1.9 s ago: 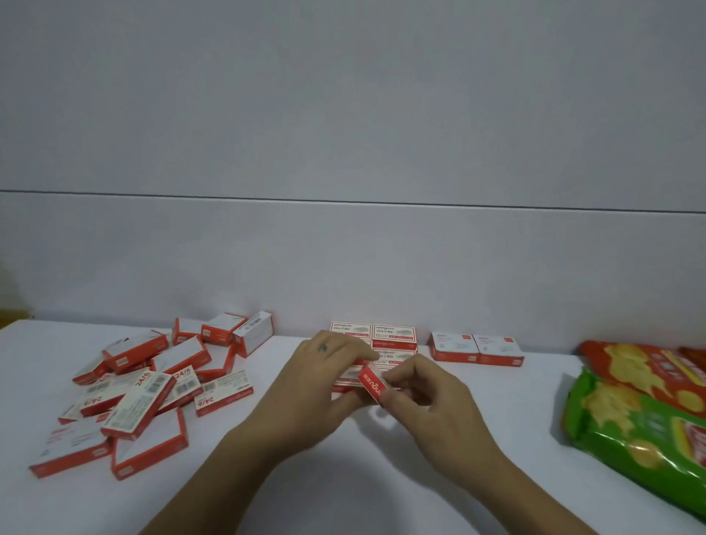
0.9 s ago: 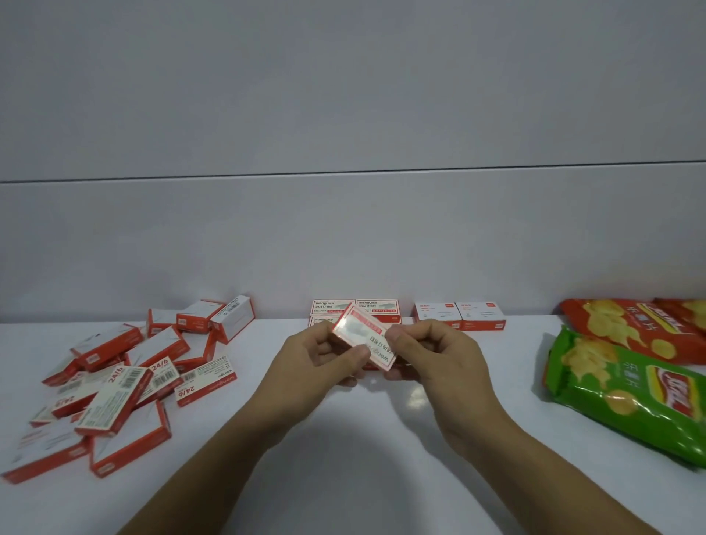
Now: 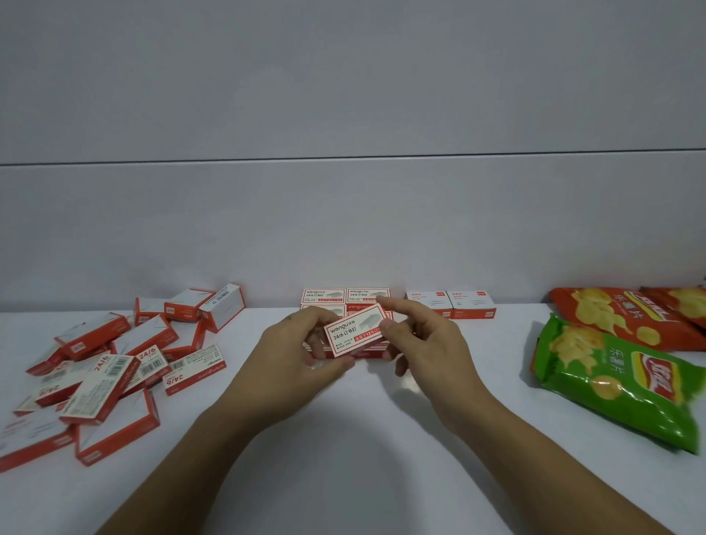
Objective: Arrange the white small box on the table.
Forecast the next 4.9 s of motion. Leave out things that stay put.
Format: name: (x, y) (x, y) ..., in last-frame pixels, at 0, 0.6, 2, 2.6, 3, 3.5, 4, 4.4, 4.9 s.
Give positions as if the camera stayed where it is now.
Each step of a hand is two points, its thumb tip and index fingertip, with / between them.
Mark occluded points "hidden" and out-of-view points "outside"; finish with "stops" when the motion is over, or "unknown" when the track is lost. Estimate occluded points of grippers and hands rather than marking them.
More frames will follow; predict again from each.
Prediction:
red and cream staple box: (357, 330) (355, 315) hidden (372, 311) stops
red and cream staple box: (194, 368) (194, 368) hidden (184, 373) (209, 368) (333, 315) (392, 332) (384, 341) (380, 333)
left hand: (358, 359)/(346, 317) (333, 340)/(326, 291) (272, 355)/(255, 313) (147, 409)/(121, 359) (190, 385)/(173, 344) (309, 350)/(292, 287) (375, 369)/(368, 303) (369, 358)/(371, 317) (338, 311)/(364, 334)
right hand: (381, 322)/(376, 298) (365, 330)/(358, 307) (305, 322)/(306, 276) (193, 387)/(199, 355) (219, 377)/(223, 343) (348, 325)/(345, 290) (402, 346)/(398, 307) (394, 353)/(388, 312) (400, 327)/(394, 310)

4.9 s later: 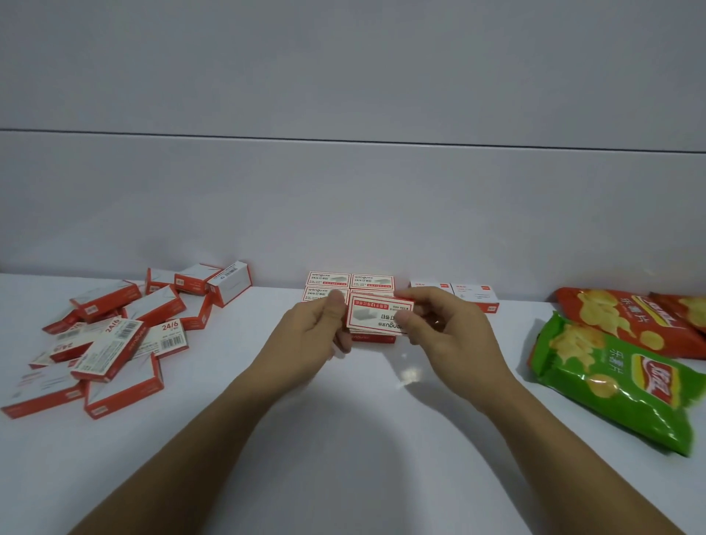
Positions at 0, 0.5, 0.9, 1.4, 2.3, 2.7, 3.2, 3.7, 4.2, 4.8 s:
red and cream staple box: (379, 314) (374, 311) (370, 344) (372, 313) (323, 315) (322, 315) (318, 314) (328, 316) stops
red and cream staple box: (110, 347) (110, 347) (110, 347) (110, 347) (110, 347) (110, 347) (110, 347) (110, 347) (98, 354) (276, 305)
left hand: (340, 291)/(365, 316) (360, 317)/(358, 298) (366, 328)/(367, 300) (356, 336)/(352, 293) (295, 332)/(288, 292) (301, 335)/(293, 295) (284, 333)/(274, 289) (122, 374)/(92, 320) (44, 403)/(3, 350) (251, 329)/(239, 275)
right hand: (400, 312)/(395, 294) (390, 322)/(391, 312) (381, 328)/(379, 312) (387, 324)/(392, 294) (328, 323)/(324, 305) (331, 324)/(327, 307) (321, 324)/(320, 305) (147, 358)/(146, 310) (69, 375)/(95, 320) (263, 322)/(280, 283)

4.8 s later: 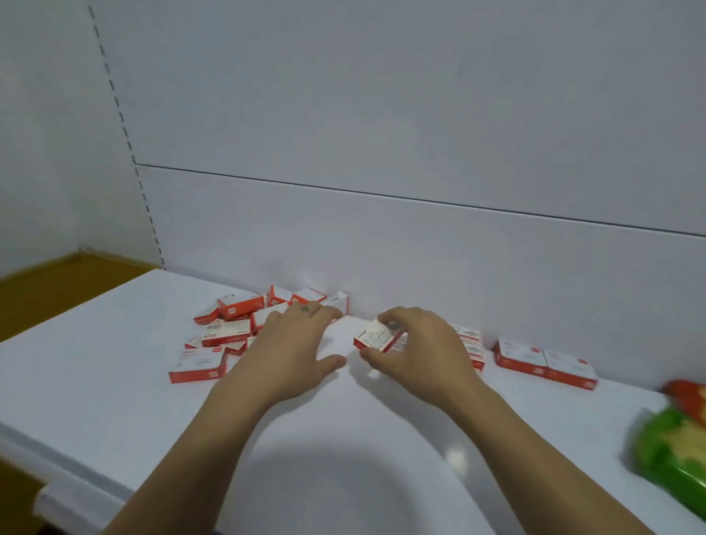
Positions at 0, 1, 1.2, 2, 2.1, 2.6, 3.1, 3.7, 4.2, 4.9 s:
red and cream staple box: (377, 335) (466, 355) (466, 359) (476, 369) (479, 367) (482, 360) (463, 358) (462, 367) (455, 364) (454, 362)
left hand: (355, 352)/(351, 304) (477, 382)/(470, 338) (473, 381)/(469, 342) (457, 360)/(475, 329) (464, 354)/(478, 324) (462, 376)/(473, 341) (452, 375)/(455, 332) (411, 355)/(403, 346) (412, 357)/(410, 350) (322, 329)/(315, 304)
right hand: (368, 348)/(383, 317) (482, 348)/(458, 351) (489, 350)/(457, 352) (471, 379)/(469, 340) (473, 377)/(476, 330) (497, 360)/(494, 350) (468, 375)/(478, 341) (469, 383)/(471, 362) (461, 377)/(460, 363) (363, 336)/(371, 295)

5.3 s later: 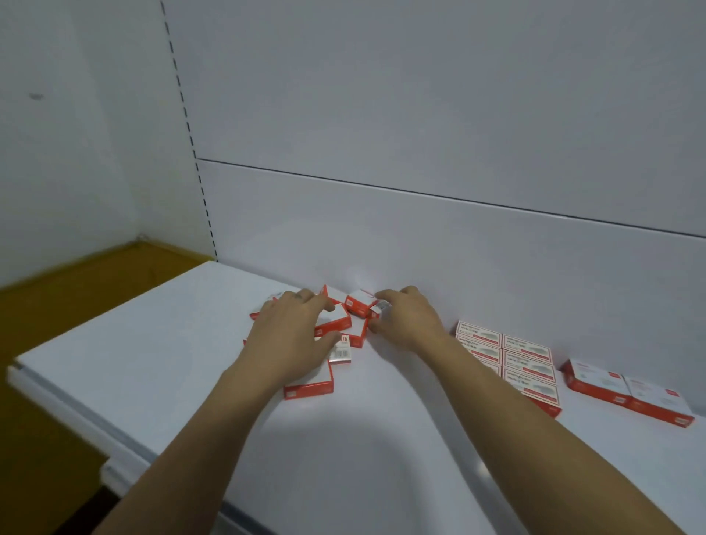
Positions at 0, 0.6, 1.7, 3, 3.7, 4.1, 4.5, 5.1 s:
small white box with red sides: (379, 310) (420, 338) (480, 387) (590, 378) (601, 403) stops
left hand: (344, 329)/(334, 300) (413, 319)/(410, 292) (476, 358)/(496, 361) (503, 367)/(505, 344) (494, 396)/(494, 372) (497, 397)/(498, 373) (463, 355)/(465, 325) (295, 364)/(293, 326)
right hand: (367, 317)/(376, 294) (404, 346)/(424, 320) (501, 373)/(500, 354) (589, 395)/(595, 356) (587, 404)/(599, 391) (588, 404)/(601, 388) (492, 350)/(511, 303) (303, 397)/(300, 351)

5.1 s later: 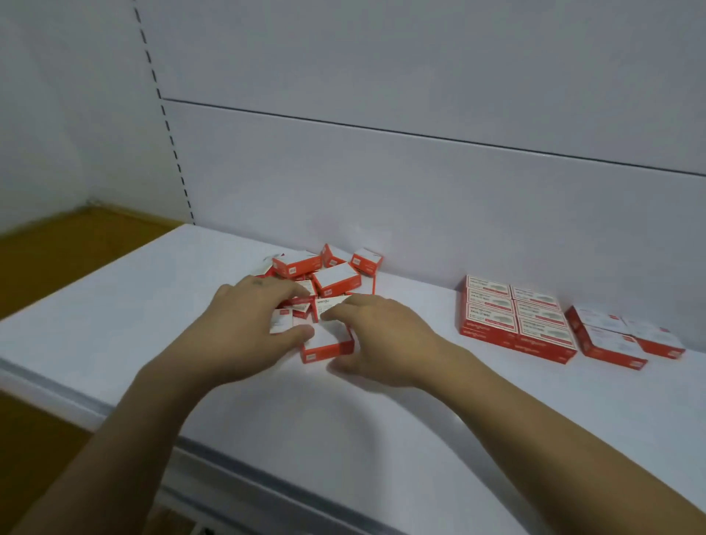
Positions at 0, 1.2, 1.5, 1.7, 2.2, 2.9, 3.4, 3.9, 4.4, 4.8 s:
small white box with red sides: (327, 340) (490, 314) (477, 308) (479, 305) (489, 289) (487, 289) (548, 287) outside (669, 358) (665, 358)
left hand: (317, 325)/(308, 286) (469, 331)/(479, 293) (464, 302)/(463, 279) (465, 290)/(464, 275) (492, 323)/(485, 262) (485, 310)/(481, 267) (547, 307)/(547, 269) (585, 349)/(578, 318) (580, 347)/(584, 313) (579, 348)/(586, 307)
right hand: (327, 358)/(318, 312) (499, 322)/(500, 284) (499, 295)/(485, 299) (500, 298)/(494, 287) (491, 306)/(485, 290) (502, 291)/(498, 282) (550, 310)/(554, 257) outside (668, 370)/(666, 346) (655, 367)/(659, 337)

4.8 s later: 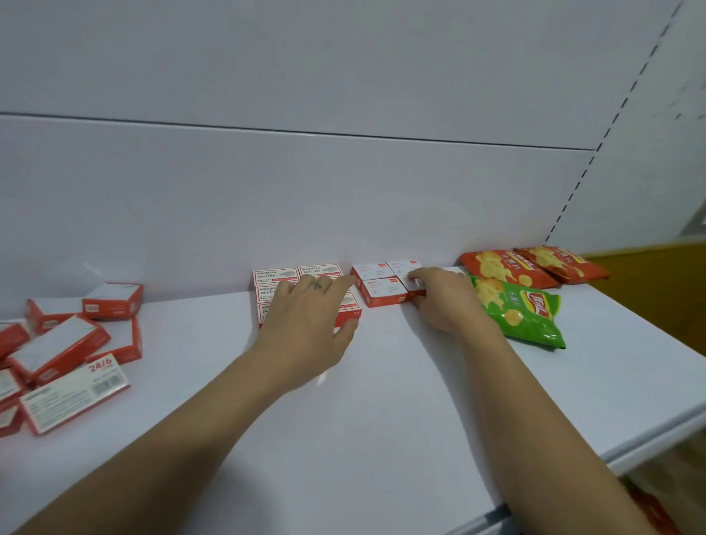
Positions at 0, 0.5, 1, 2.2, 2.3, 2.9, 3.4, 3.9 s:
red and cream staple box: (75, 393) (75, 393) (75, 393) (244, 303) (270, 301) (261, 316) (253, 325) (260, 318)
left hand: (356, 311)/(351, 272) (262, 309)/(248, 273) (87, 389)/(62, 333) (234, 323)/(217, 265) (259, 321)/(242, 270) (262, 336)/(245, 292) (275, 345)/(255, 305) (263, 338)/(249, 295)
right hand: (412, 295)/(409, 270) (304, 295)/(306, 240) (115, 387)/(96, 330) (266, 311)/(251, 279) (286, 315)/(275, 279) (275, 328)/(267, 292) (244, 331)/(248, 301) (285, 313)/(261, 307)

